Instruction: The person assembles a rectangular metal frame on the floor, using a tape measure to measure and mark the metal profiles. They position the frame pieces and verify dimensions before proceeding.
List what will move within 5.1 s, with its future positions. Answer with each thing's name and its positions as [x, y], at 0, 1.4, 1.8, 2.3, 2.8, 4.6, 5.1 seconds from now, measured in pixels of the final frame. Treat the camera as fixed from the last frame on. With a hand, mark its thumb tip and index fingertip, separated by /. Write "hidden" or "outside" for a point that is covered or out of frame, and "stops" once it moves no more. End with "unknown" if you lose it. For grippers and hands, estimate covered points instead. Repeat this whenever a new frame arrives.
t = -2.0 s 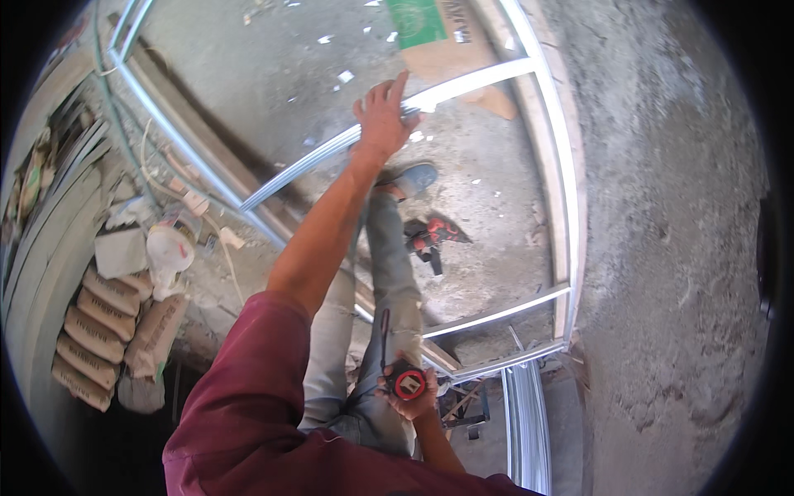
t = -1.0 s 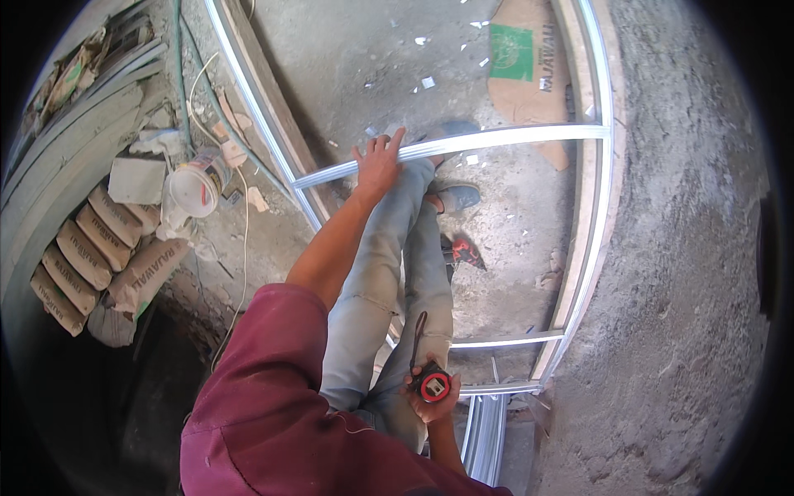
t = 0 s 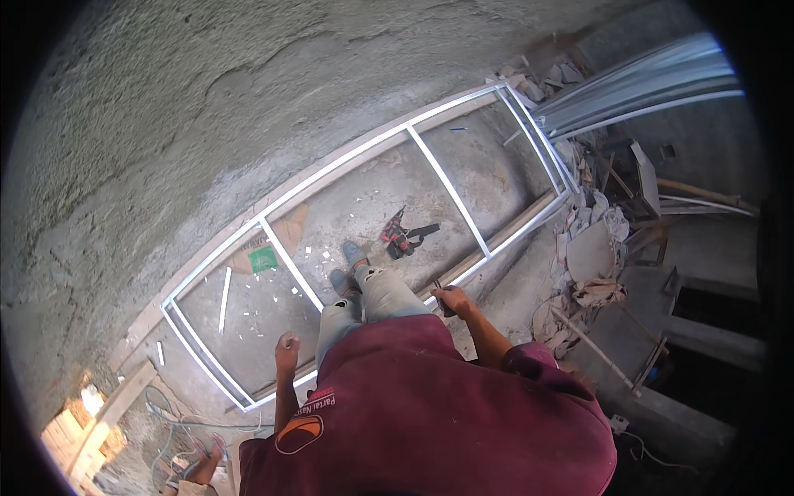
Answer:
red and black tape measure: [445, 304] [447, 284] [459, 309] [480, 273] [465, 198] [389, 149] [388, 147]
left hand: [297, 339]/[291, 332] outside [373, 331]/[378, 305] [447, 262]/[435, 239] [471, 183]/[466, 176] [394, 141]/[397, 135] [389, 145]/[393, 140]
right hand: [431, 292]/[437, 299] [437, 279]/[441, 275] [446, 298]/[450, 302] [480, 259]/[474, 260] [467, 187]/[456, 188] [485, 104]/[485, 107] [459, 125]/[459, 125]

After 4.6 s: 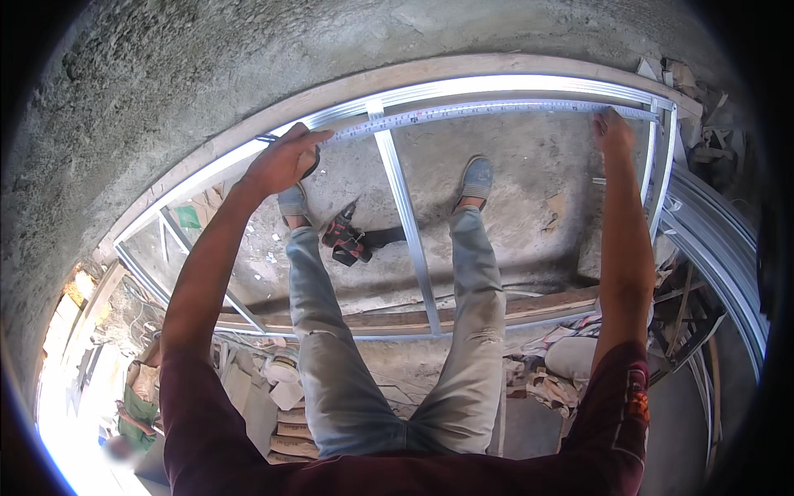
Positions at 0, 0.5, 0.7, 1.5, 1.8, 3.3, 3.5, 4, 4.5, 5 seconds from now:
red and black tape measure: [306, 157] [310, 147] stops
left hand: [308, 155]/[326, 132] [313, 142]/[331, 124] [314, 141]/[332, 123] [319, 137]/[335, 119] stops
right hand: [610, 105]/[605, 105] [523, 122]/[525, 116] [426, 157]/[440, 141] [385, 156]/[401, 140] [387, 155]/[403, 142] [384, 168]/[402, 164] stops

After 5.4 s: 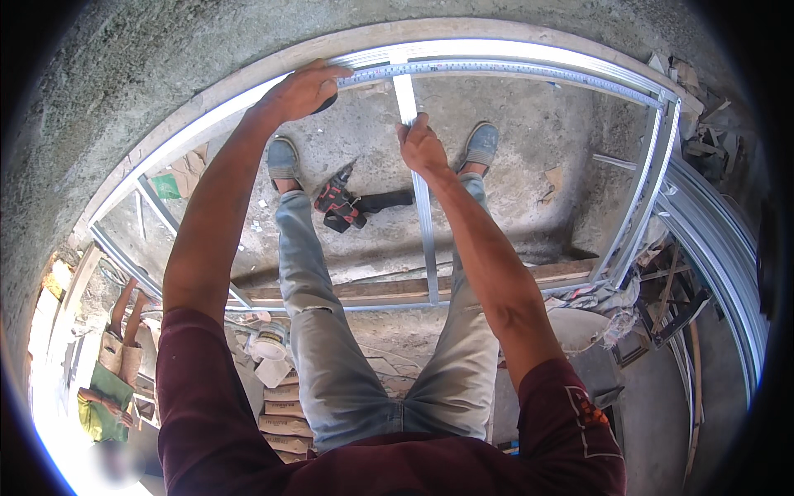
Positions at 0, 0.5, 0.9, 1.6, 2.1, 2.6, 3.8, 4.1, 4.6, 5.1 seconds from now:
red and black tape measure: [324, 99] [326, 102] [364, 225] outside [319, 421] [362, 326] [358, 293] stops
short metal crossbar: [421, 188] [418, 190] [410, 173] [410, 173] [410, 173] [410, 173] [411, 191] [412, 193] [414, 201] [415, 209]
left hand: [333, 85]/[348, 73] [332, 88]/[351, 73] [366, 214]/[393, 185] outside [473, 357]/[460, 352] [452, 298]/[466, 288] [423, 277]/[438, 277] stops
right hand: [397, 125]/[419, 122] [396, 125]/[428, 112] [394, 228]/[420, 193] outside [316, 408]/[326, 391] [363, 323]/[369, 320] [360, 290]/[365, 287] stops

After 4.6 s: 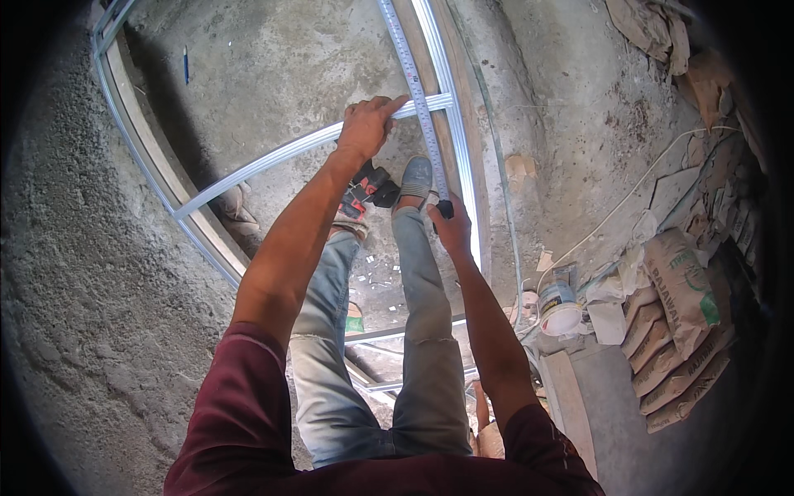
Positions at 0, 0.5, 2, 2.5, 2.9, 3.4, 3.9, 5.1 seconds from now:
red and black tape measure: [444, 208] [444, 209] [279, 470] [387, 460] [457, 373] [467, 318] [457, 271] [456, 268]
short metal crossbar: [385, 332] [385, 332] [385, 332] [385, 332] [385, 332] [385, 332] [385, 332] [403, 328]
short metal crossbar: [308, 141] [309, 143] [290, 149] stops
left hand: [391, 121]/[407, 97] [392, 122]/[408, 98] [307, 450]/[301, 445] [400, 434]/[388, 425] [464, 360]/[453, 352] [475, 306]/[464, 298] [470, 275]/[461, 265] [470, 273]/[462, 263]
right hand: [429, 208]/[448, 194] [429, 207]/[445, 194] [339, 466]/[318, 423] [448, 394]/[448, 389] [462, 362]/[461, 358] [468, 345]/[465, 340] [461, 334]/[457, 328] [442, 315]/[447, 314]

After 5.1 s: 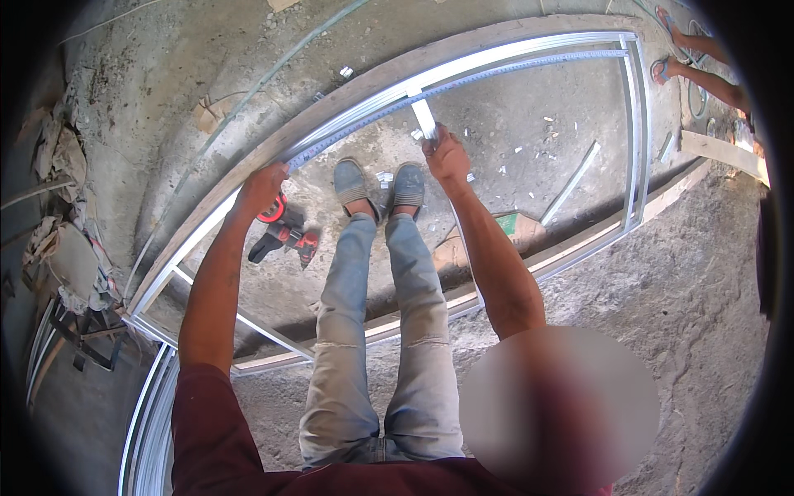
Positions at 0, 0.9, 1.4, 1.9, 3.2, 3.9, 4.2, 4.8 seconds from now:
red and black tape measure: [269, 206] [273, 206] [309, 254] [322, 344] [333, 466] [322, 449] [322, 445] [322, 394]
left hand: [284, 169]/[283, 176] [287, 168]/[285, 175] [333, 220]/[330, 214] [354, 327]/[344, 315] [334, 475]/[332, 458] [317, 465]/[321, 452] [317, 450]/[323, 438] [313, 396]/[317, 388]
right hand: [425, 142]/[436, 124] [430, 140]/[442, 123] [504, 136]/[497, 138] [576, 157]/[567, 151] [691, 398]/[691, 363] [367, 455]/[368, 434] [356, 447]/[360, 433] [444, 398]/[446, 384]

